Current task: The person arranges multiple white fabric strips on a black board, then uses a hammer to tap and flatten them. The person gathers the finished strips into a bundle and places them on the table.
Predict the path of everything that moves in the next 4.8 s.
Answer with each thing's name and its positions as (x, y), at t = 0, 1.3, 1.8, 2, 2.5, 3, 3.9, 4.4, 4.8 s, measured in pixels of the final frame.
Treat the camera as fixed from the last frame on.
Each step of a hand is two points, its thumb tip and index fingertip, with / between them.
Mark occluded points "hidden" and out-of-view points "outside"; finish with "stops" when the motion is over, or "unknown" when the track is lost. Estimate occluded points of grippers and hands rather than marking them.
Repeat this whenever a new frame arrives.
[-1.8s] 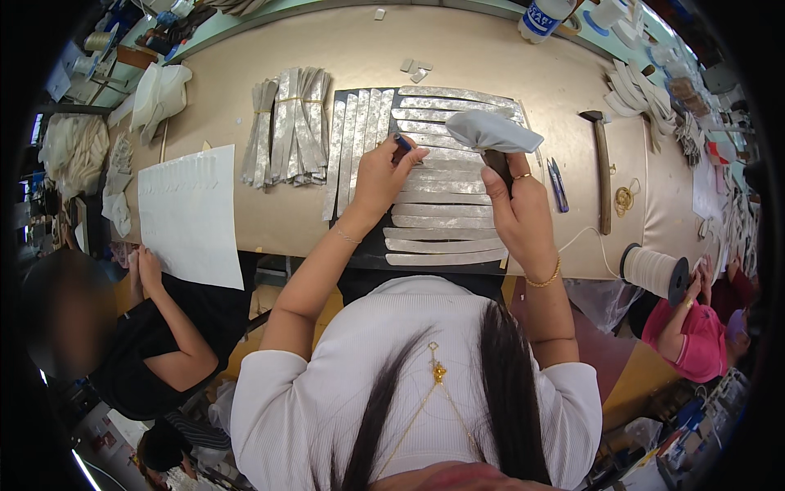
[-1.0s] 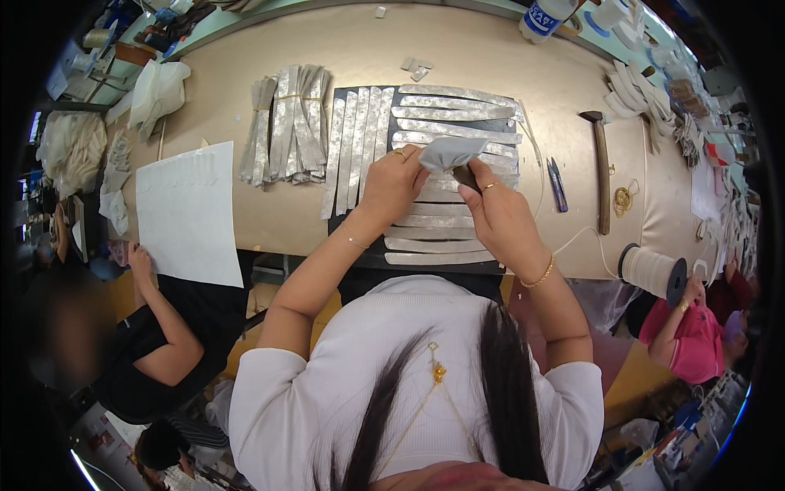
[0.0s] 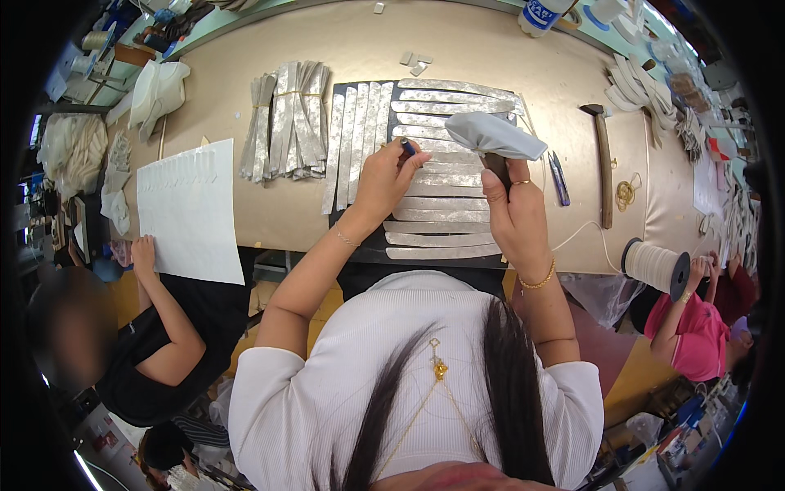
hammer with cloth-wrapped head: (494, 140) (492, 156) (489, 152) (517, 188) (494, 162) (489, 168) (482, 175) (507, 181) (501, 183)
small blue punch tool: (407, 149) (409, 163) (418, 166) (422, 168) (406, 160) (405, 170) (421, 179) (395, 183) (401, 187)
left hand: (427, 157)/(415, 158) (428, 169)/(414, 168) (434, 174)/(418, 168) (435, 179)/(421, 169) (426, 171)/(414, 165) (425, 179)/(415, 179) (431, 189)/(418, 180) (418, 191)/(409, 191) (425, 196)/(412, 194)
right hand: (486, 171)/(491, 145) (482, 190)/(486, 165) (480, 186)/(484, 163) (481, 212)/(486, 175) (488, 199)/(492, 171) (485, 197)/(488, 178) (480, 212)/(484, 179) (495, 215)/(499, 190) (490, 214)/(496, 189)

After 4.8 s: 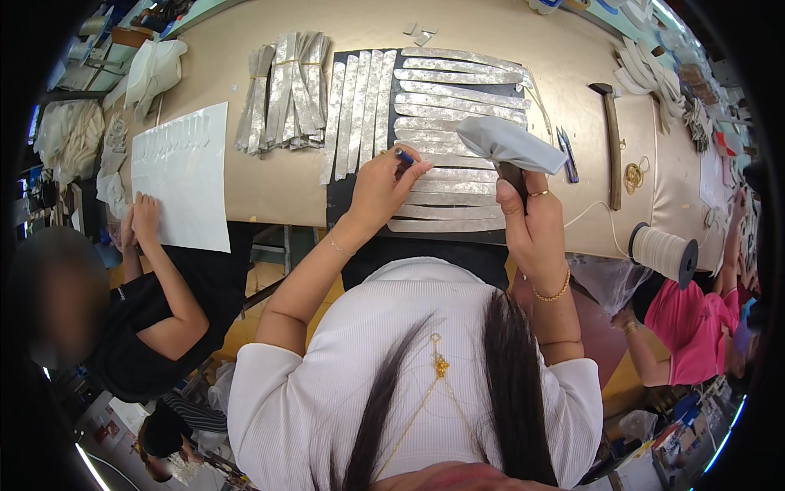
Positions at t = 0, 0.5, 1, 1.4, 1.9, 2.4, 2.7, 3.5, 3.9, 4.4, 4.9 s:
hammer with cloth-wrapped head: (510, 150) (494, 194) (529, 155) (514, 155) (520, 166) (492, 188) (490, 183) (493, 188) (476, 195) (505, 181) (501, 185)
small blue punch tool: (404, 157) (433, 172) (391, 144) (405, 168) (420, 176) (415, 174) (393, 168) (419, 189) (428, 189) (383, 183) (401, 193)
left hand: (429, 167)/(415, 164) (439, 178)/(429, 168) (414, 156)/(406, 156) (424, 180)/(413, 172) (427, 184)/(420, 174) (428, 184)/(416, 172) (416, 180)/(405, 179) (425, 198)/(417, 190) (433, 201)/(421, 192) (403, 190)/(391, 183) (419, 204)/(404, 196)
right hand: (499, 182)/(505, 157) (481, 208)/(479, 169) (515, 191)/(519, 157) (506, 190)/(506, 168) (502, 203)/(502, 175) (484, 218)/(482, 183) (487, 215)/(486, 184) (487, 221)/(485, 184) (479, 226)/(470, 198) (497, 213)/(494, 201) (491, 217)/(492, 198)

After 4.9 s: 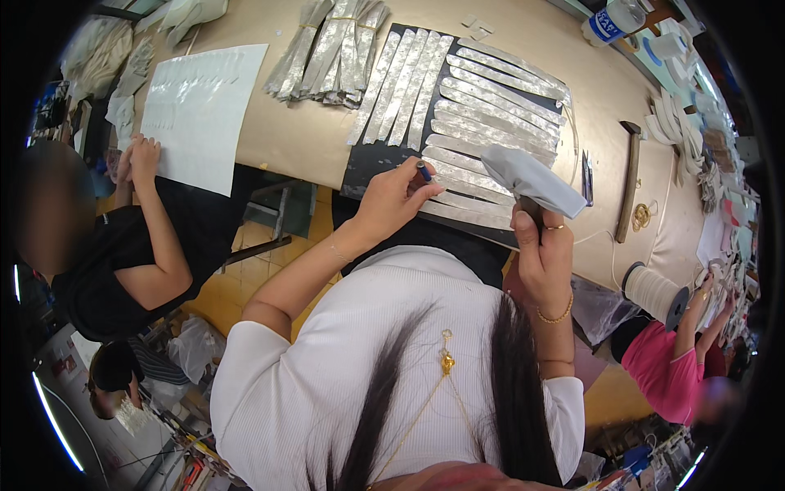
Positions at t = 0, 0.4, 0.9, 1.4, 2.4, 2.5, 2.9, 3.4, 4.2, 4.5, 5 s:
small blue punch tool: (424, 173) (437, 185) (458, 186) (328, 103) (432, 164) (433, 165) (430, 166) (429, 158) (400, 158) (417, 177) (422, 187)
left hand: (441, 188)/(426, 177) (445, 196)/(437, 184) (457, 200)/(446, 188) (348, 103)/(336, 91) (443, 183)/(430, 178) (446, 184)/(443, 178) (446, 183)/(442, 176) (448, 183)/(437, 174) (420, 172)/(411, 165) (433, 188)/(421, 183) (434, 201)/(423, 193)
right hand: (516, 213)/(518, 196) (517, 217)/(519, 193) (518, 225)/(515, 213) (527, 210)/(521, 199) (530, 204)/(523, 185) (528, 206)/(523, 185) (523, 204)/(518, 182) (520, 200)/(513, 180) (518, 210)/(513, 190) (520, 215)/(515, 197) (516, 217)/(512, 205)

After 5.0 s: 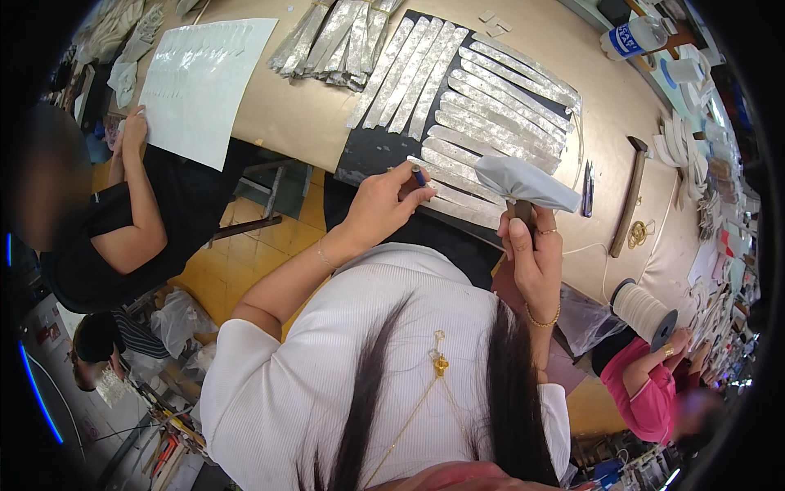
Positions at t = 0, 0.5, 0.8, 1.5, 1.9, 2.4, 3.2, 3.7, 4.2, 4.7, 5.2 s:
hammer with cloth-wrapped head: (525, 188) (528, 254) (509, 216) (632, 157) (623, 138) (612, 119) stops
small blue punch tool: (418, 178) (448, 205) (441, 191) (419, 124) (389, 63) (506, 10) hidden hidden hidden hidden hidden
bunch of silvery-white fabric strips: (498, 129) (498, 129) (498, 129) (498, 129) (498, 129) (498, 129) (498, 129) (498, 129) (522, 102) (527, 82) (552, 18)
left hand: (430, 193)/(419, 184) (442, 212)/(442, 200) (444, 203)/(433, 190) (433, 145)/(427, 136) (407, 74)/(403, 71) (507, 24)/(500, 13) (525, 35)/(518, 32) (461, 135)/(475, 120) (527, 177)/(535, 127) stops
right hand: (513, 219)/(510, 206) (499, 261)/(505, 216) (520, 240)/(517, 202) (615, 180)/(636, 164) (608, 157)/(628, 140) (608, 135)/(615, 124) (547, 99)/(557, 79) (536, 100)/(559, 90) (536, 101)/(558, 98) (544, 103)/(556, 94) (561, 59)/(562, 50)

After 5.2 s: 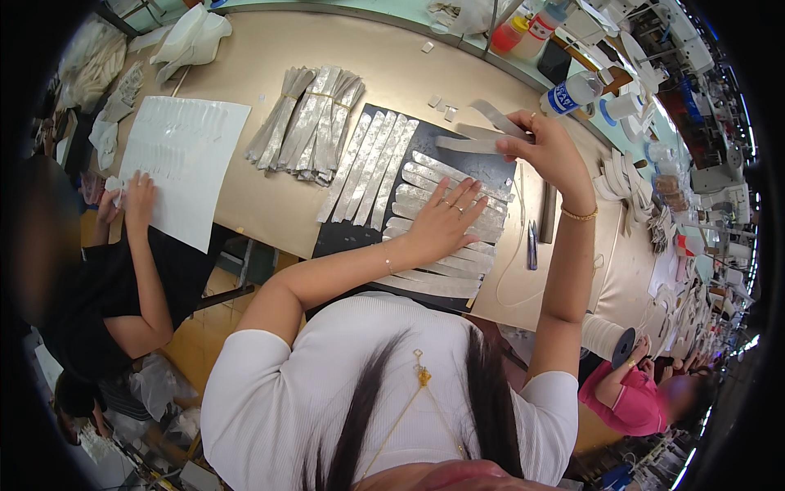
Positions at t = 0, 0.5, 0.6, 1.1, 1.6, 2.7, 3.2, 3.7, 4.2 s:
bunch of silvery-white fabric strips: (485, 133) (440, 205) (452, 195) (454, 183) (450, 184) (479, 147) (443, 180) (445, 185) (460, 180)
left hand: (476, 242)/(484, 203) (449, 288)/(462, 268) (443, 281)/(455, 263) (435, 266)/(446, 235) (437, 273)/(445, 238) (407, 178)/(406, 156) (431, 250)/(441, 222) (435, 254)/(442, 216) (433, 255)/(440, 238)
right hand: (497, 146)/(499, 135) (478, 210)/(478, 193) (481, 214)/(482, 202) (469, 208)/(485, 180) (465, 208)/(482, 193) (497, 168)/(493, 158) (455, 197)/(471, 177) (458, 219)/(472, 199) (480, 208)/(491, 189)

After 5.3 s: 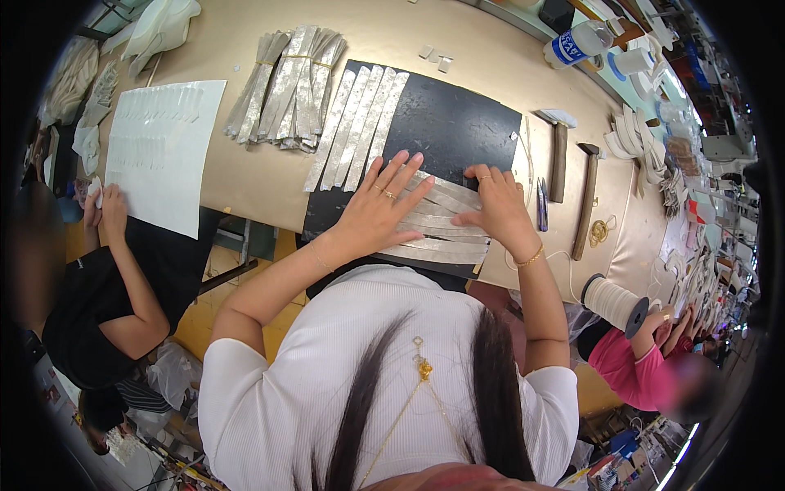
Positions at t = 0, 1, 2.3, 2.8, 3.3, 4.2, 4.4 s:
bunch of silvery-white fabric strips: (449, 195) (442, 209) (425, 199) (434, 202) (417, 211) (416, 220) (415, 222)
left hand: (417, 236)/(433, 179) (419, 235)/(431, 192) (379, 252)/(392, 241) (385, 242)/(397, 231) (350, 201)/(352, 187) (340, 165)/(322, 135) (340, 168)/(321, 139)
right hand: (459, 221)/(472, 177) (448, 230)/(460, 205) (450, 228)/(457, 210) (456, 242)/(466, 220) (438, 248)/(450, 220) (432, 257)/(445, 241) (435, 259)/(445, 243)

